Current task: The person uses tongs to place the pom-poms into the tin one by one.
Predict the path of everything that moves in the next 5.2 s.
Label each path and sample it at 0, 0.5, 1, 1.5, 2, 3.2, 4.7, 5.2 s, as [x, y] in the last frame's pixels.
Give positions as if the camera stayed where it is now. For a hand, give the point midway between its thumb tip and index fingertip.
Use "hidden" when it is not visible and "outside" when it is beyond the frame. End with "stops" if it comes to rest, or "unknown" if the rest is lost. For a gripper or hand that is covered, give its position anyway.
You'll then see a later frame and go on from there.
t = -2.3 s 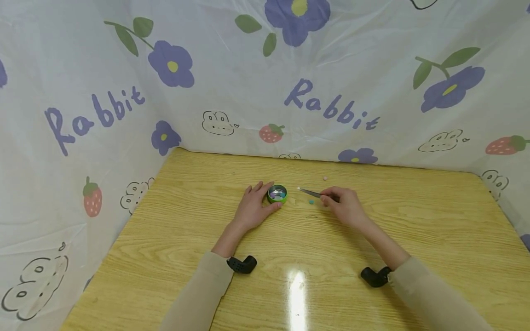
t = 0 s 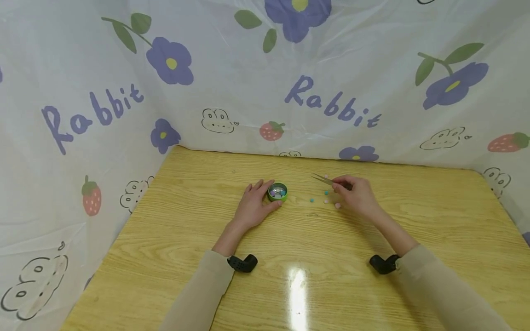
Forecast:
metal tweezers: [326, 181] [336, 179] [338, 181] [339, 182] [339, 182] [335, 179] [326, 183] [322, 184]
small pink pom-pom: [325, 177] [325, 177] [325, 177] [326, 176] [326, 175] [322, 172] [312, 175] [307, 178]
right hand: [324, 184] [333, 181] [336, 183] [335, 184] [336, 184] [333, 182] [323, 186] [320, 187]

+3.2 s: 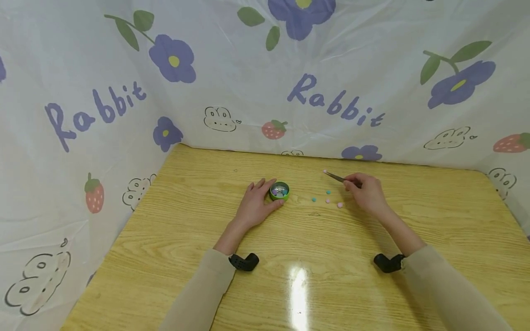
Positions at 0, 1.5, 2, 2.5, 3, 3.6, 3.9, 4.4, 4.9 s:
metal tweezers: [338, 178] [328, 182] [325, 184] [319, 186] [313, 188] [302, 192] [301, 192] [312, 190] [335, 189]
small pink pom-pom: [325, 171] [314, 175] [310, 177] [305, 180] [298, 182] [287, 187] hidden hidden hidden
right hand: [336, 182] [326, 185] [322, 187] [317, 189] [311, 191] [300, 194] [298, 195] [308, 193] [332, 192]

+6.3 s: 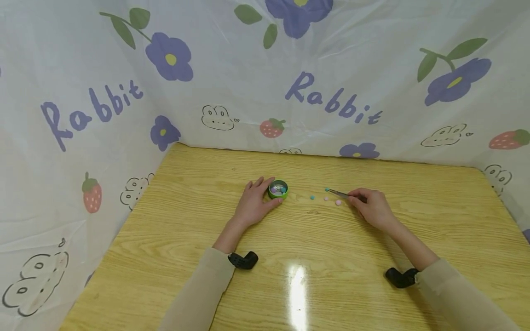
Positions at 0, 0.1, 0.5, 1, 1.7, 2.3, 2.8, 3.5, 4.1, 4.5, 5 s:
metal tweezers: [341, 194] [341, 194] [341, 194] [342, 193] [336, 188] [327, 187] [321, 187] [310, 187] [300, 189] [299, 189] [305, 188]
teal pom-pom: [327, 189] [327, 189] [327, 189] [327, 188] [322, 182] [313, 182] [306, 182] [296, 182] [284, 184] hidden hidden
right hand: [339, 197] [339, 197] [339, 197] [339, 196] [334, 191] [325, 190] [319, 190] [310, 189] [299, 191] [296, 191] [304, 190]

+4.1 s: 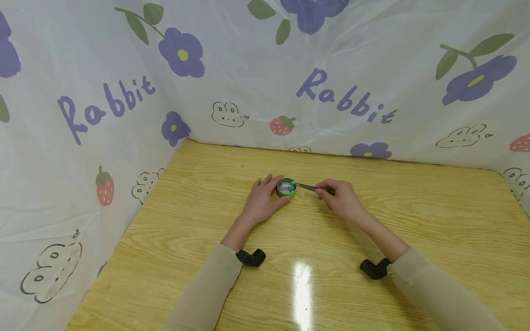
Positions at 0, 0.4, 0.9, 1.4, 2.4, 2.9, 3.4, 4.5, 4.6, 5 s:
metal tweezers: [309, 188] [308, 188] [315, 187] [335, 186] [366, 200] [365, 206] [365, 207] [358, 201] [357, 200] [350, 197]
larger pink pom-pom: [348, 202] [348, 202] [348, 202] [348, 202] [348, 202] [348, 202] [349, 201] [342, 194] [341, 194] [334, 191]
right hand: [308, 190] [305, 190] [313, 189] [332, 189] [362, 202] [363, 208] [362, 209] [355, 203] [354, 203] [347, 199]

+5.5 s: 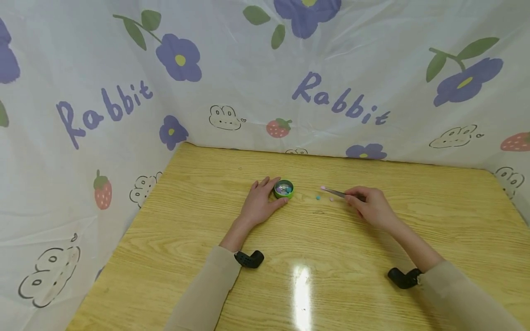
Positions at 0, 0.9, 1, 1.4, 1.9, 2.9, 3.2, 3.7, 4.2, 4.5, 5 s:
metal tweezers: [338, 193] [324, 192] [323, 191] [317, 189] [308, 189] [304, 190] [306, 189] [324, 188] [347, 195] [350, 200] [348, 204]
larger pink pom-pom: [323, 188] [309, 186] [308, 186] [301, 184] [292, 185] hidden hidden hidden hidden hidden hidden
right hand: [336, 196] [322, 194] [321, 194] [315, 192] [306, 192] [301, 191] [305, 191] [322, 191] [344, 198] [349, 201] [347, 205]

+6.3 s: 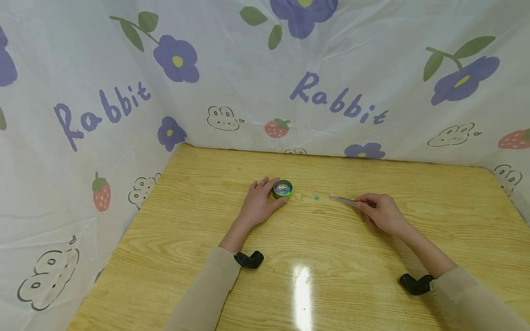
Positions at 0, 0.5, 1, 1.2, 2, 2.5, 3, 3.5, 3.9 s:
metal tweezers: [348, 201] [341, 194] [332, 189] [329, 188] [310, 185] [303, 187] stops
small pink pom-pom: [332, 195] [326, 188] [317, 183] [314, 182] [295, 182] [288, 184] hidden hidden hidden
right hand: [346, 203] [340, 195] [331, 191] [327, 190] [309, 188] [302, 189] stops

